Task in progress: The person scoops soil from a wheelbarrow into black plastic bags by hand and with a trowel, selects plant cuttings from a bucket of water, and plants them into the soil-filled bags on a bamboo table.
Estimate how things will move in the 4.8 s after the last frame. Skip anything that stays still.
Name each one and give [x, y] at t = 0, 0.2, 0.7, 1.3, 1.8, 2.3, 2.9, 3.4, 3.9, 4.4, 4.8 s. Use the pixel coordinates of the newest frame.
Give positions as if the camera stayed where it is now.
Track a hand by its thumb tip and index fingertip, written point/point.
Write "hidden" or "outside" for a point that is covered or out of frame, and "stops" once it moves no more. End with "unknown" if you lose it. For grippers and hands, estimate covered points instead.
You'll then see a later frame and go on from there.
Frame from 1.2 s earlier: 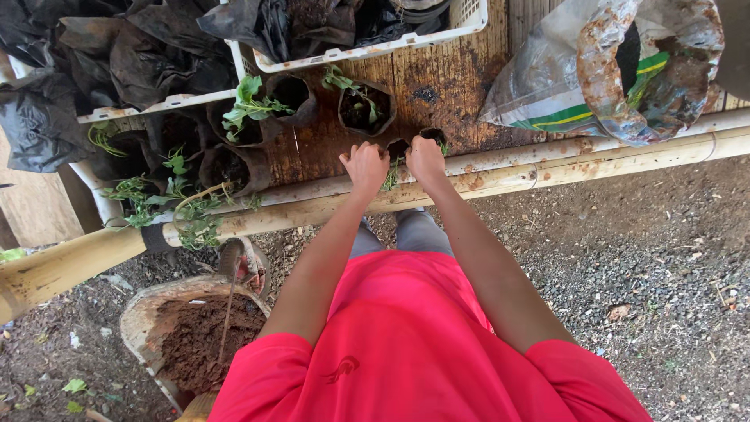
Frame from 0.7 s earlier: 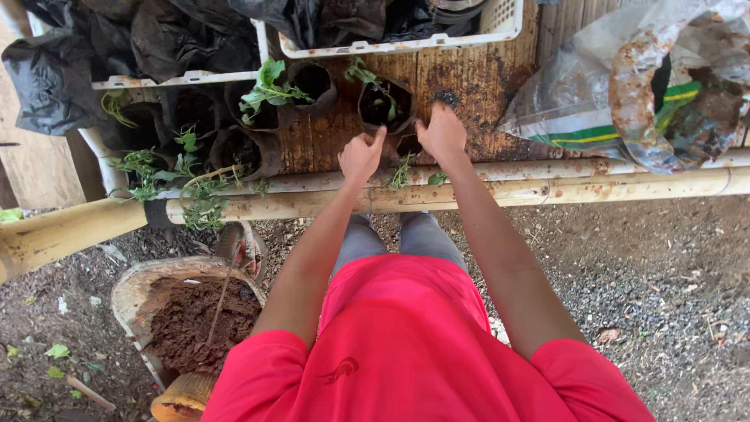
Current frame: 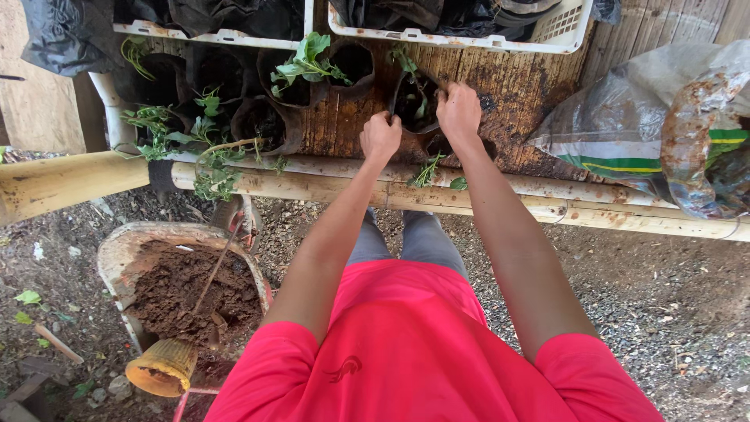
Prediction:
large black soil bag with leafy cutting: [415, 103] [402, 116] [355, 133] [330, 134] [322, 132] stops
small black soil bag with broad-leaved cutting: [484, 150] [484, 150] [484, 150] [484, 150] [484, 150] hidden hidden [481, 149] [440, 108] [371, 118] [363, 120]
left hand: [396, 118]/[393, 120] [382, 123]/[377, 120] [335, 131]/[331, 132] [308, 139]/[305, 141] [311, 131]/[297, 145] [437, 134]/[427, 132] [465, 149]/[453, 142] [463, 149]/[458, 145] [425, 110]/[417, 112] [351, 124]/[348, 127] [350, 119]/[342, 123]
right hand: [441, 92]/[446, 93] [426, 110]/[434, 116] [376, 147]/[382, 147] [351, 138]/[357, 134] [355, 140]/[361, 132] [474, 130]/[480, 122] [489, 153]/[496, 146] [494, 149]/[497, 145] [459, 100]/[462, 100] [385, 110]/[387, 109] [374, 112]/[383, 105]

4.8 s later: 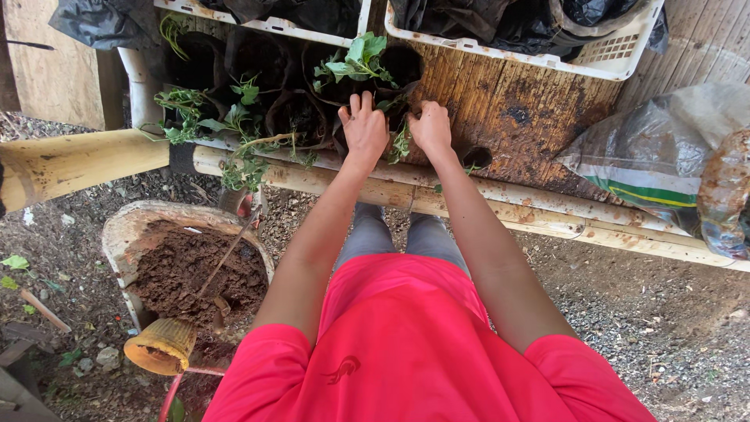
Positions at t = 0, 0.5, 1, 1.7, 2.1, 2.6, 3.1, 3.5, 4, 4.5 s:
small black soil bag with fine-leaved cutting: [477, 157] [477, 157] [477, 157] [470, 147] [458, 111] [430, 95] [432, 93] [431, 101] stops
left hand: [384, 121]/[376, 123] [404, 122]/[395, 106] [477, 150]/[470, 134] [461, 142]/[459, 137] [444, 106]/[439, 105] [409, 91]/[410, 90] [422, 102]/[416, 89] [433, 151]/[437, 131] [476, 236]/[485, 211] [451, 281]/[452, 257]
right hand: [409, 115]/[418, 109] [425, 116]/[430, 104] [497, 142]/[502, 143] [488, 148]/[490, 148] [478, 110]/[480, 107] [442, 91]/[449, 88] [445, 98]/[450, 90] [459, 150]/[471, 132] [506, 202]/[536, 181] [469, 272]/[485, 253]

